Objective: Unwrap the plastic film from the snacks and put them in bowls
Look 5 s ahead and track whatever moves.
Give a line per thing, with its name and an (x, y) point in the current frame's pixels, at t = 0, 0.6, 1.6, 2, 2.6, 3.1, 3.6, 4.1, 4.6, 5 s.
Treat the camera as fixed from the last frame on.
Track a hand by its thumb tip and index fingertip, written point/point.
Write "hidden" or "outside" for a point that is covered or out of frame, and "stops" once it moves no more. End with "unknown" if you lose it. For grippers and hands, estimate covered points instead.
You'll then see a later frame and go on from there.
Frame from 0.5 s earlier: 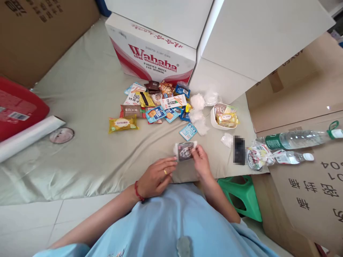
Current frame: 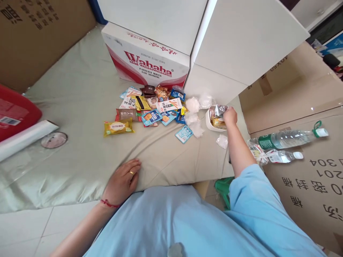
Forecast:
small brown and white snack packet: (220, 111) (221, 110) (241, 104) (241, 104) (241, 104) hidden hidden hidden hidden hidden
white bowl of snacks: (217, 120) (217, 120) (235, 115) (236, 113) (238, 107) (239, 99) stops
clear plastic film sheet: (222, 141) (222, 141) (222, 141) (222, 141) (222, 141) (222, 141) (219, 141) (180, 153) (179, 157) (175, 159)
left hand: (137, 173)/(143, 169) (137, 173)/(143, 169) (138, 172)/(143, 168) (138, 172)/(143, 168) (138, 170)/(143, 167) (139, 171)/(144, 166) (140, 168)/(142, 166) (176, 158)/(173, 159) (172, 159)/(168, 164) (174, 164)/(172, 162)
right hand: (227, 107)/(226, 109) (230, 104)/(231, 102) (240, 123)/(238, 121) (237, 122)/(239, 118) (234, 117)/(234, 114) (234, 107)/(234, 106) (220, 140)/(221, 142) (188, 157)/(189, 159) (183, 169)/(186, 159) (177, 164)/(176, 166)

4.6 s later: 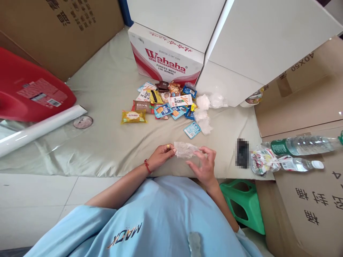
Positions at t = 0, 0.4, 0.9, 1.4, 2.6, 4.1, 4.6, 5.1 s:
clear plastic film sheet: (185, 150) (180, 151) (185, 155) (182, 157) (192, 153) (193, 144) (195, 142) (195, 135)
left hand: (178, 150)/(173, 155) (179, 154)/(177, 154) (173, 146)/(172, 150) (166, 141)/(168, 141) (169, 146)/(165, 150) (186, 153)/(186, 148) (166, 146)/(165, 146) (193, 145)/(193, 147)
right hand: (187, 161)/(192, 151) (182, 156)/(181, 157) (198, 150)/(200, 151) (196, 152)/(195, 151) (207, 151)/(207, 150) (199, 135)/(201, 139) (210, 135)/(213, 138) (204, 130)/(202, 129)

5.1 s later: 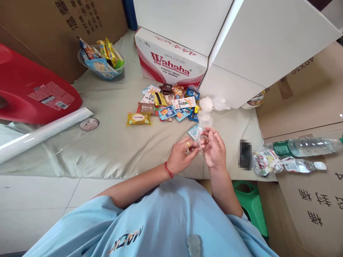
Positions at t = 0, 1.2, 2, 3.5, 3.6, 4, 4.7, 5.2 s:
clear plastic film sheet: (201, 137) (172, 140) (173, 140) (168, 137) (170, 138) (171, 142) (171, 146) (171, 149)
left hand: (200, 147)/(199, 149) (146, 121)/(145, 125) (153, 137)/(149, 139) (144, 128)/(141, 131) (148, 129)/(145, 133) (149, 126)/(145, 130) (148, 134)/(145, 139) (155, 135)/(151, 151)
right hand: (211, 132)/(208, 131) (196, 131)/(199, 135) (200, 128)/(203, 131) (195, 145)/(198, 147) (195, 146)/(198, 148) (198, 147)/(200, 150) (196, 156)/(198, 159) (180, 164)/(175, 161)

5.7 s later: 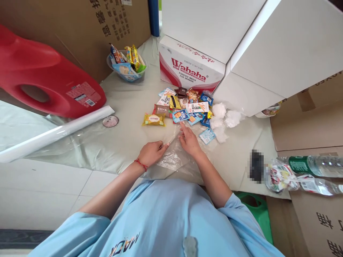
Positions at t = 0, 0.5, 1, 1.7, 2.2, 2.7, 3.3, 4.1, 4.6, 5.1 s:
clear plastic film sheet: (175, 153) (170, 147) (165, 147) (176, 145) (174, 149) stops
brown snack packet with red ends: (162, 111) (162, 111) (162, 111) (162, 111) (163, 103) (190, 140) (180, 143) stops
light blue snack packet: (207, 136) (207, 136) (207, 136) (207, 136) (207, 136) (207, 136) (207, 136) (212, 147) (183, 140) (187, 135)
left hand: (168, 143)/(162, 153) (162, 148)/(168, 149) (161, 136)/(168, 131) (168, 146)/(172, 136) stops
right hand: (180, 136)/(180, 121) (173, 136)/(173, 130) (168, 139)/(170, 126) (182, 124)/(180, 125) (164, 107)/(164, 100) (190, 134)/(187, 134) (206, 127)/(204, 122) (213, 139)/(215, 139) (194, 145)/(190, 146) (188, 142)/(187, 133)

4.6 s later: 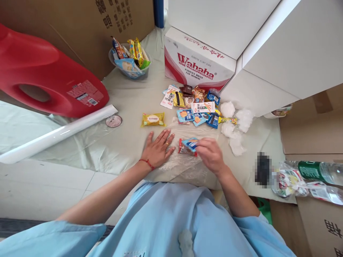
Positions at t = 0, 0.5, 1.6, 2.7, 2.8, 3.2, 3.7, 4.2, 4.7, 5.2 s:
light blue snack packet: (190, 144) (194, 138) (187, 149) (187, 145) (184, 146) (192, 144) (191, 150) (191, 150) (195, 152) (186, 151)
left hand: (174, 147)/(175, 135) (174, 147)/(175, 134) (174, 147)/(175, 134) (166, 147)/(170, 135) (166, 147)/(170, 136) (166, 147)/(170, 137) (151, 157)/(162, 146) (160, 151)/(162, 152) (154, 160)/(168, 149) (165, 152)/(166, 153)
right hand: (201, 148)/(197, 150) (193, 144)/(192, 135) (187, 155)/(183, 140) (190, 153)/(190, 138) (187, 153)/(186, 138) (192, 152)/(192, 137) (194, 167)/(194, 151) (206, 170)/(201, 171) (197, 154)/(196, 140) (189, 145)/(189, 147)

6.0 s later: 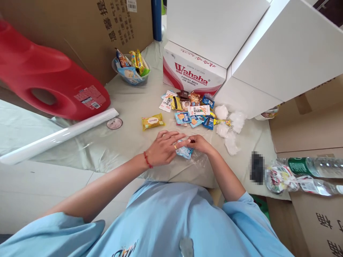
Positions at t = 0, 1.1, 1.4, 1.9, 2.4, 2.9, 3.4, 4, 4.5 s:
clear plastic film sheet: (186, 153) (187, 147) (190, 144) (187, 143) (183, 142) (181, 142) (180, 142) (177, 142) (177, 140)
light blue snack packet: (185, 152) (187, 151) (187, 151) (181, 146) (182, 147) (182, 147) (181, 146) (177, 144) (183, 147)
left hand: (176, 147)/(185, 141) (186, 140)/(186, 143) (187, 140)/(187, 143) (178, 142)/(179, 130) (165, 142)/(165, 137) (147, 137)/(144, 140) (168, 141)/(166, 142) (160, 154)/(163, 151) (175, 145)/(180, 142)
right hand: (184, 145)/(187, 146) (186, 144)/(189, 145) (201, 136)/(197, 135) (183, 155)/(177, 148) (183, 155)/(179, 148) (181, 156)/(178, 146) (182, 157)/(178, 147) (180, 153)/(173, 150) (188, 143)/(179, 138)

